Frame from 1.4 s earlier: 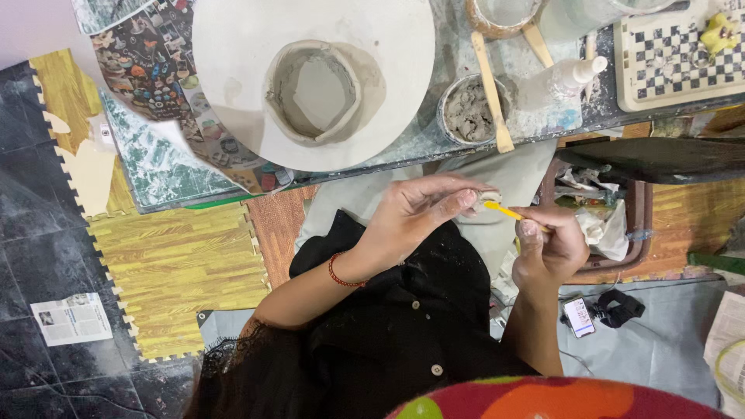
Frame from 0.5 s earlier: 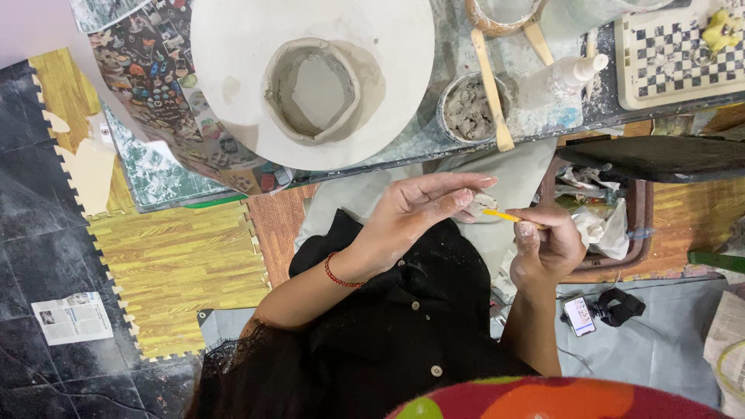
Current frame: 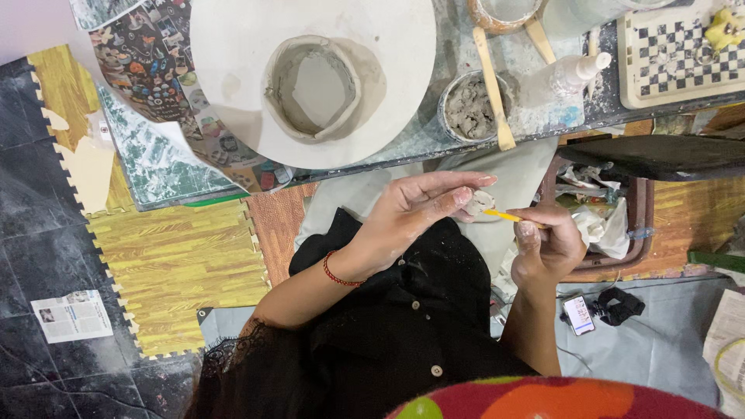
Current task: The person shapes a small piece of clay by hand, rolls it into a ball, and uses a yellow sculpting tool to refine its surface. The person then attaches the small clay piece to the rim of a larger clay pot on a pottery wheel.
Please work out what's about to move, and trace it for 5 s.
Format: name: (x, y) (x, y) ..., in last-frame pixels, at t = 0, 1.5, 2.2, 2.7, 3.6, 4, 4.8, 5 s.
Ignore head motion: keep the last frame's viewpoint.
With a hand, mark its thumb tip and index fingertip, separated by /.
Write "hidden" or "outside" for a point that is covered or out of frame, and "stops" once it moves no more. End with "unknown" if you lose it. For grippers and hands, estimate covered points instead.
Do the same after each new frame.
yellow sculpting tool: (512, 218) (520, 217) (398, 55) (409, 26) stops
small piece of clay: (481, 204) (480, 207) (449, 189) (470, 216) (487, 228) (489, 245) stops
left hand: (461, 195)/(485, 180) (462, 201)/(483, 194) (434, 194)/(451, 170) (445, 216)/(460, 189) (467, 242)/(478, 176) (474, 254)/(495, 236) (478, 253)/(490, 236) (477, 244)/(486, 233)
right hand: (525, 221)/(524, 215) (540, 222)/(525, 217) (416, 79)/(418, 48) (460, 238)/(477, 184) (476, 224)/(496, 217) (463, 252)/(483, 225) (466, 264)/(480, 221) (470, 253)/(478, 211)

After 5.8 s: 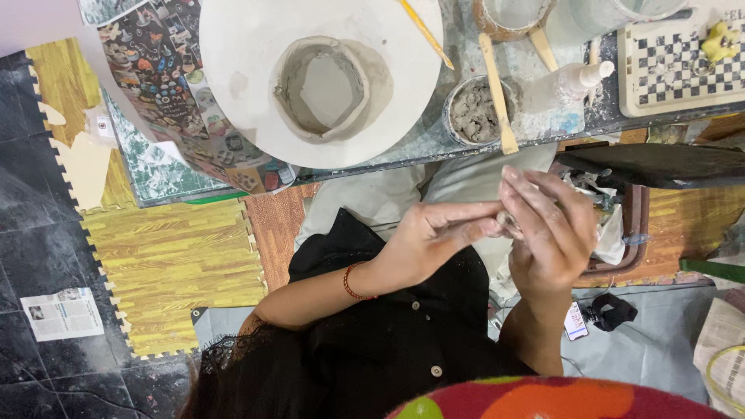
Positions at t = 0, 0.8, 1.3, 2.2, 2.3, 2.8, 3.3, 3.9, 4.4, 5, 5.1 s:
small piece of clay: (508, 225) (469, 196) (492, 205) (492, 230) (499, 223) (488, 229) (496, 217) (488, 217) (484, 240) (499, 217) (504, 221)
left hand: (486, 233)/(502, 209) (473, 200)/(487, 199) (477, 214)/(501, 196) (483, 228)/(503, 221) (473, 216)/(498, 227) (475, 226)/(492, 232) (485, 221)/(507, 214) (483, 212)/(512, 209) (489, 232)/(496, 224) (467, 230)/(495, 212) (474, 234)/(503, 214)
right hand: (498, 207)/(505, 186) (542, 237)/(519, 183) (510, 228)/(517, 174) (468, 236)/(481, 198) (473, 231)/(486, 194) (468, 234)/(488, 223) (466, 254)/(509, 188) (498, 226)/(481, 192) (492, 238)/(475, 192) (475, 233)/(499, 187) (484, 234)/(501, 192)

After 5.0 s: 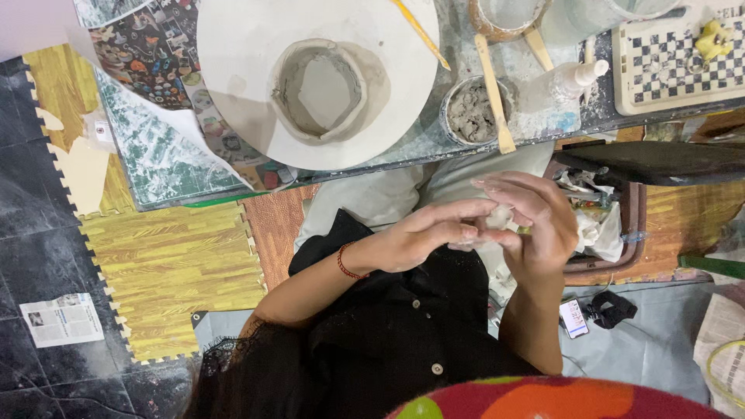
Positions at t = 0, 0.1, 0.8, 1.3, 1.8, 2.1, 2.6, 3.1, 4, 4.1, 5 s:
small piece of clay: (498, 216) (503, 220) (503, 223) (502, 219) (502, 216) (496, 223) (484, 240) (472, 207) (450, 221) (442, 225) hidden
left hand: (467, 230)/(494, 212) (473, 234)/(502, 213) (492, 222)/(501, 237) (466, 180)/(507, 183) (446, 185)/(496, 153) (481, 235)/(515, 203) (464, 265)/(488, 246) (458, 195)/(472, 189) (259, 90)/(226, 25) (314, 148)/(301, 94) (388, 111)/(465, 65)
right hand: (475, 232)/(498, 187) (484, 232)/(500, 191) (481, 228)/(496, 199) (572, 231)/(555, 221) (495, 214)/(487, 214) (492, 229)/(484, 227) (489, 243)/(489, 236) (488, 205)/(484, 199) (449, 212)/(443, 194) (443, 224)/(446, 205) (392, 285)/(422, 184)

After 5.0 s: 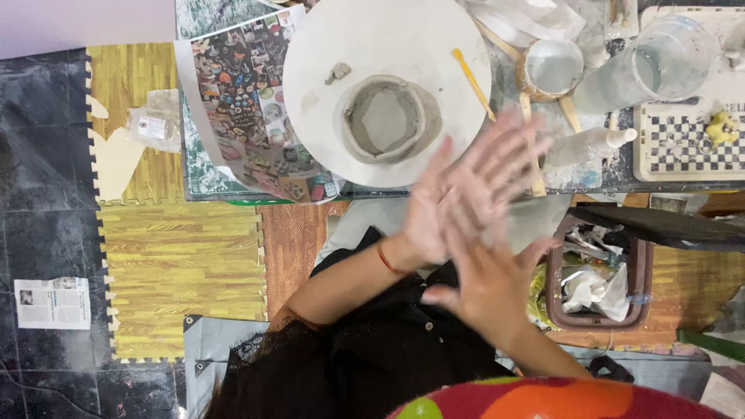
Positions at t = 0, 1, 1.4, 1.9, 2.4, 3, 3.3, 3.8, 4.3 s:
small piece of clay: hidden hidden hidden hidden hidden hidden hidden (460, 232) (495, 221)
left hand: (447, 134)/(514, 106) (431, 128)/(510, 113) (422, 130)/(493, 107) (441, 137)/(508, 103) (454, 141)/(522, 111) (439, 131)/(508, 104) (431, 130)/(500, 102) (453, 148)/(537, 121) (482, 208)/(521, 188)
right hand: (422, 290)/(458, 203) (424, 296)/(460, 212) (411, 310)/(448, 223) (406, 301)/(449, 206) (409, 309)/(453, 207) (403, 326)/(444, 227) (402, 327)/(440, 229) (470, 244)/(480, 221) (492, 229)/(504, 219)

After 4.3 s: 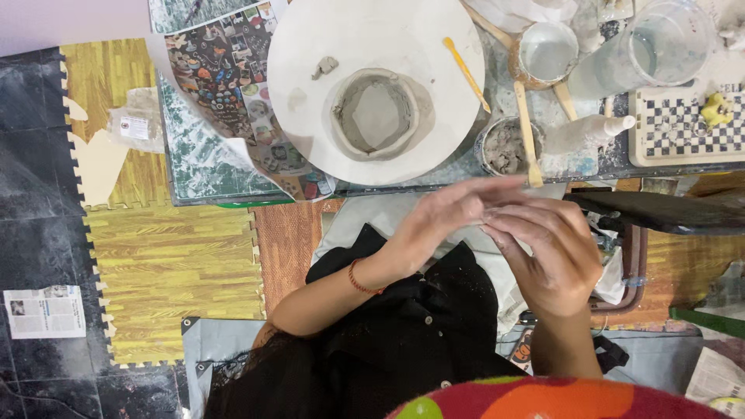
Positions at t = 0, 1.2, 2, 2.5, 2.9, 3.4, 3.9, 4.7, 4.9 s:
small piece of clay: (485, 218) (339, 159) (339, 161) (396, 204) (409, 199) (420, 217) (419, 216) (419, 216) (415, 220)
left hand: (472, 205)/(511, 183) (335, 167)/(335, 152) (343, 171)/(336, 150) (392, 208)/(379, 190) (398, 209)/(392, 190) (411, 228)/(401, 206) (406, 221)/(407, 205) (407, 224)/(397, 203) (407, 226)/(396, 206)
right hand: (483, 225)/(494, 215) (365, 98)/(370, 91) (380, 113)/(394, 97) (393, 211)/(394, 189) (413, 210)/(415, 191) (424, 222)/(424, 211) (421, 225)/(420, 206) (421, 222)/(424, 206) (416, 231)/(423, 204)

